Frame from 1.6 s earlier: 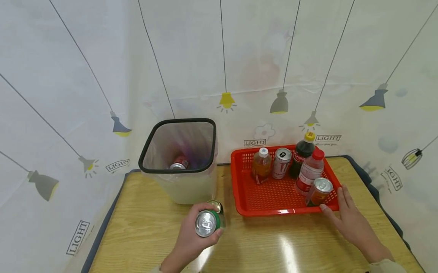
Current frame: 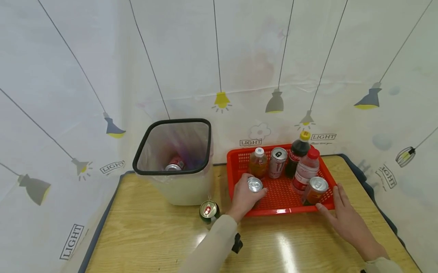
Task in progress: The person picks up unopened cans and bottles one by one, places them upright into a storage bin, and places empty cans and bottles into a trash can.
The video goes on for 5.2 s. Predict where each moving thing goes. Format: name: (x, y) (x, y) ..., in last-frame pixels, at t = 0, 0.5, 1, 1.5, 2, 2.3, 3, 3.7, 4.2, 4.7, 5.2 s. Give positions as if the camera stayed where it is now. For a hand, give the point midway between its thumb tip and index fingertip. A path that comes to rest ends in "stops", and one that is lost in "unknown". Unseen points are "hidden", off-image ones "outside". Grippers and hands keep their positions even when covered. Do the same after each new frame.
left hand: (259, 181) (260, 185) (261, 188) (262, 183) (254, 185) (246, 189) (216, 202) (184, 210) (181, 210) (181, 212) (178, 215)
right hand: (321, 192) (322, 192) (322, 192) (321, 193) (322, 192) (325, 193) (314, 196) (247, 204) (210, 207) (206, 201) (205, 206)

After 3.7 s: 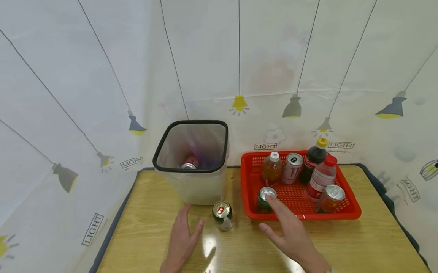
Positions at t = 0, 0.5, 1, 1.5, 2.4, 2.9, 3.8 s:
green can with gold top and red tab: (222, 215) (222, 215) (222, 213) (222, 214) (257, 206) (303, 190) (292, 192)
right hand: (261, 207) (223, 206) (219, 201) (218, 206) (250, 199) (295, 182) (286, 183)

